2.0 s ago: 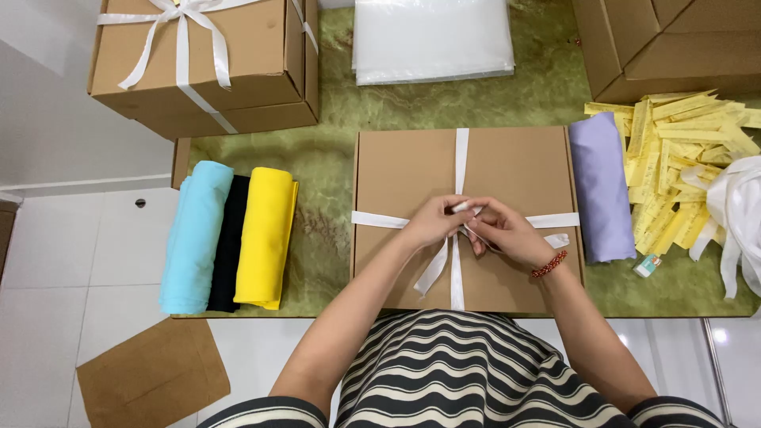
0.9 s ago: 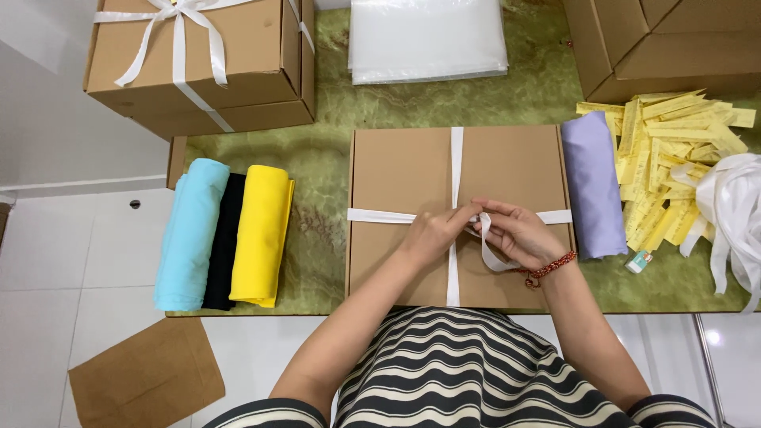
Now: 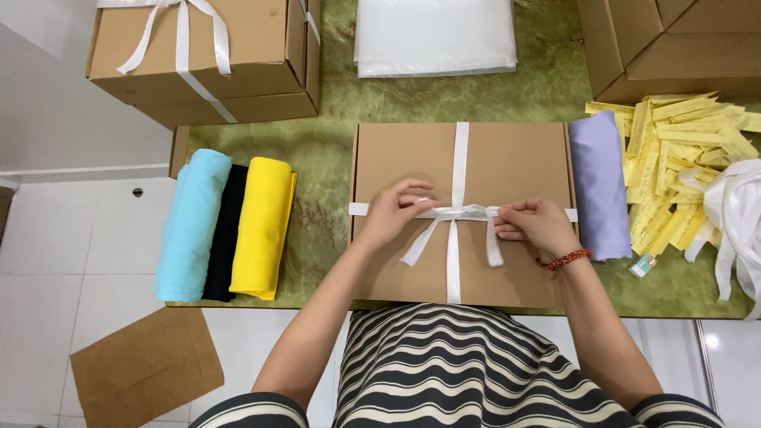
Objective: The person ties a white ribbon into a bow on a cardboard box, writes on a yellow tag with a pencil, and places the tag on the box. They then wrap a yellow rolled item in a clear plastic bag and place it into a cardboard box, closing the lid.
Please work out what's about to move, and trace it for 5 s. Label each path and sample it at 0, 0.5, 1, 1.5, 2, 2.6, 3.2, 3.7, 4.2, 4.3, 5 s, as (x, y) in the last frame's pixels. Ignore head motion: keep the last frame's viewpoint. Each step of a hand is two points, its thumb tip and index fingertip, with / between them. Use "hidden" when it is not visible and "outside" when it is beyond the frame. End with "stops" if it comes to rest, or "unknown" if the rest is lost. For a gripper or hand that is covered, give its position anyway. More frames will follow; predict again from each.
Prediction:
left hand: (432, 204)/(434, 184) (411, 209)/(415, 192) (507, 230)/(513, 225) (444, 191)/(444, 187) (450, 216)/(458, 210) (435, 227)/(441, 216) (483, 222)/(484, 214) (486, 213)/(482, 206) (475, 194)/(467, 191) (477, 195)/(469, 191) (425, 230)/(423, 220)
right hand: (498, 215)/(500, 214) (513, 196)/(516, 197) (439, 181)/(433, 173) (510, 199)/(515, 179) (474, 218)/(479, 210) (476, 229)/(492, 199) (502, 183)/(505, 177) (514, 184)/(521, 181) (503, 253)/(508, 258) (488, 269)/(497, 264) (456, 226)/(451, 214)

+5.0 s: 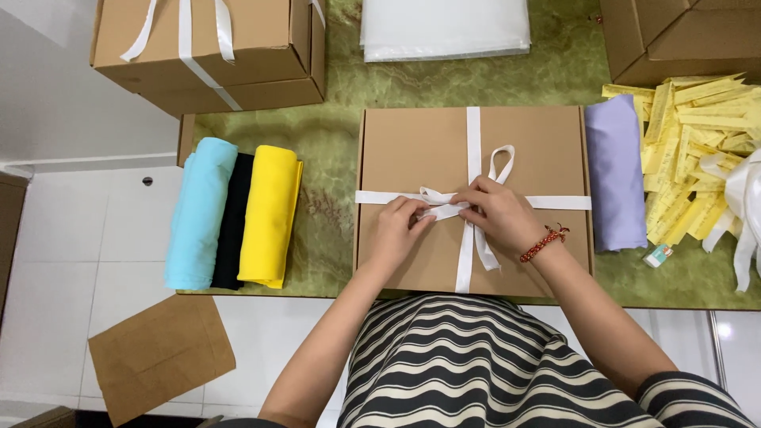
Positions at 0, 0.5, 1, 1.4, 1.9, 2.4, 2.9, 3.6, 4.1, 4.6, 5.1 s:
white ribbon: (461, 206) (459, 202) (467, 198) (462, 198) (450, 153) stops
flat cardboard box: (473, 200) (473, 200) (473, 200) (474, 201) (451, 163) (444, 152) stops
yellow paper tag: hidden hidden hidden hidden hidden hidden hidden hidden (738, 113) (631, 149) (582, 155)
left hand: (431, 220)/(428, 209) (441, 221)/(435, 212) (445, 220)/(437, 216) (524, 214)/(524, 209) (612, 228)/(612, 220) (592, 197)/(584, 193) (587, 199)/(577, 197) (593, 192)/(579, 196) (598, 187)/(582, 194) (596, 160)/(594, 148) (574, 167)/(570, 170)
right hand: (463, 215)/(457, 204) (459, 202)/(465, 200) (480, 197)/(482, 185) (540, 303)/(564, 229) (524, 247)/(553, 216) (671, 214)/(673, 204) (701, 231)/(727, 229) (695, 158)/(714, 146) (729, 115)/(728, 119) (636, 176)/(615, 165) (650, 208)/(662, 195)

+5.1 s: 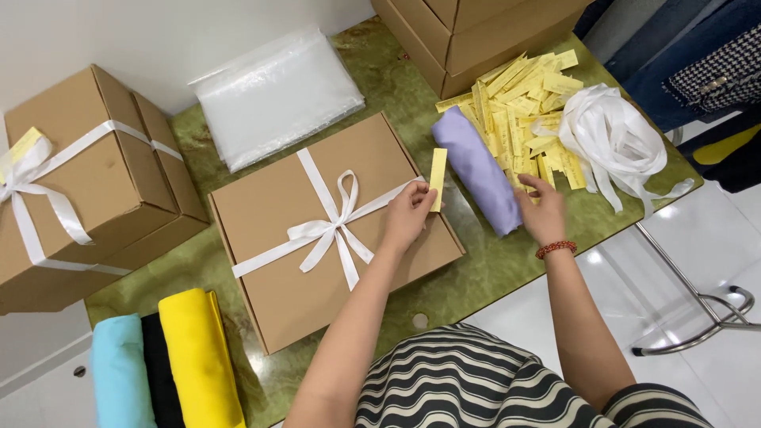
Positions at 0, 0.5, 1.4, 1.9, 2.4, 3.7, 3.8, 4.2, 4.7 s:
yellow paper tag: (438, 180) (444, 185) (448, 193) (444, 186) (396, 226) stops
orange pencil: hidden (505, 185) (498, 172) (524, 165) (453, 205) (430, 221) (431, 221) (436, 217) (438, 218)
left hand: (436, 193)/(436, 194) (432, 196)/(434, 195) (434, 205)/(433, 206) (427, 197)/(432, 198) (389, 238)/(385, 233) (377, 256)/(371, 248) stops
right hand: (515, 190)/(518, 175) (504, 189)/(509, 187) (494, 182)/(507, 184) (509, 203)/(503, 200) (396, 223)/(397, 216) (389, 245)/(386, 241) (389, 243)/(386, 240) (392, 242)/(390, 240) (395, 240)/(391, 238)

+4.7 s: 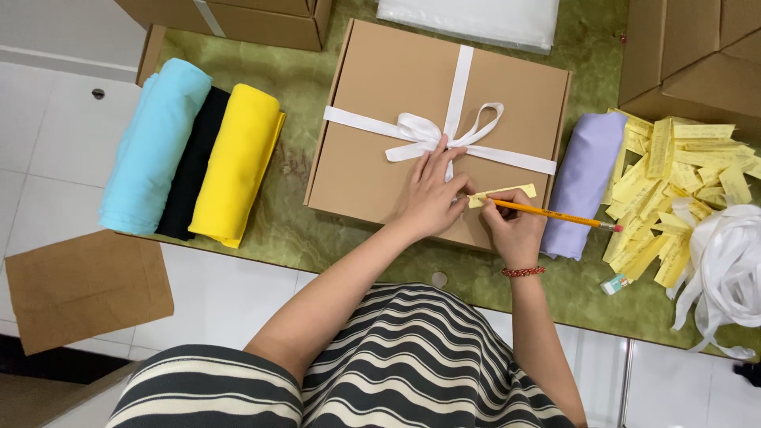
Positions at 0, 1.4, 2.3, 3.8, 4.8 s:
orange pencil: (549, 214) (562, 216) (561, 215) (566, 213) (571, 217)
left hand: (467, 202)/(466, 192) (470, 202)/(475, 187) (468, 200)/(471, 189) (469, 201)/(482, 194) (468, 201)/(483, 196)
right hand: (489, 202)/(489, 197) (492, 196)/(494, 190) (495, 196)/(496, 192) (504, 197)/(504, 193) (508, 195)/(508, 191)

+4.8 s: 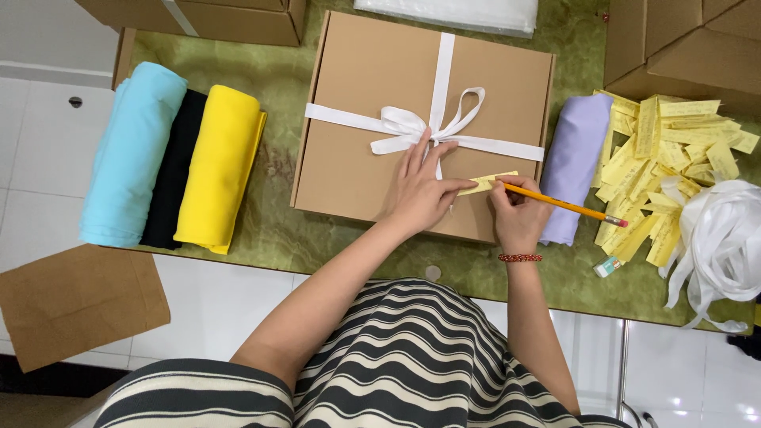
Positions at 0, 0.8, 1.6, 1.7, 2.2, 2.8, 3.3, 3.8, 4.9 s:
orange pencil: (561, 203) (561, 204) (558, 194) (557, 195) (559, 194) (559, 200) (562, 200) (561, 199) (526, 196)
left hand: (458, 194)/(472, 187) (451, 191)/(467, 185) (448, 190)/(464, 183) (448, 190)/(465, 183) (447, 190)/(463, 183) (447, 190)/(463, 184) (447, 189)/(463, 183) (447, 190)/(463, 183) (445, 189)/(444, 179)
right hand: (497, 184)/(498, 181) (503, 171)/(508, 166) (494, 181)/(494, 176) (494, 180)/(495, 176) (499, 178)/(499, 175) (502, 178)/(503, 173) (507, 177)/(507, 173) (509, 177)/(509, 173) (463, 191)/(461, 186)

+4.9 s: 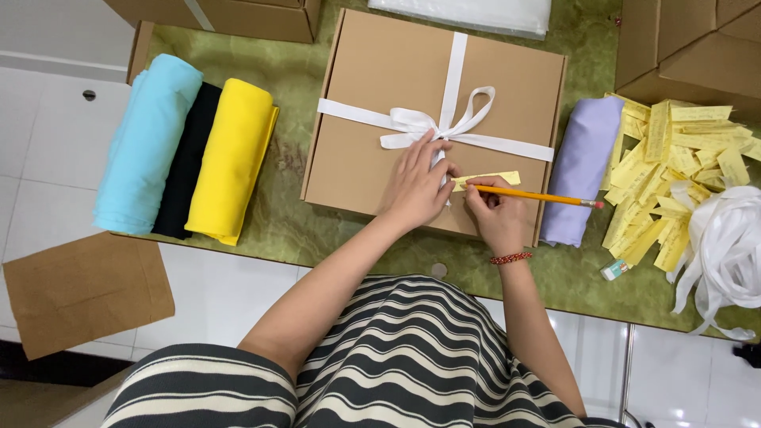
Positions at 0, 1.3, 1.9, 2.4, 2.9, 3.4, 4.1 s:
orange pencil: (534, 195) (601, 198) (550, 185) (548, 184) (555, 182) stops
right hand: (471, 188)/(469, 184) (535, 172)/(536, 169) (485, 178)/(486, 174) (482, 180)/(481, 177) (491, 178)/(490, 176) stops

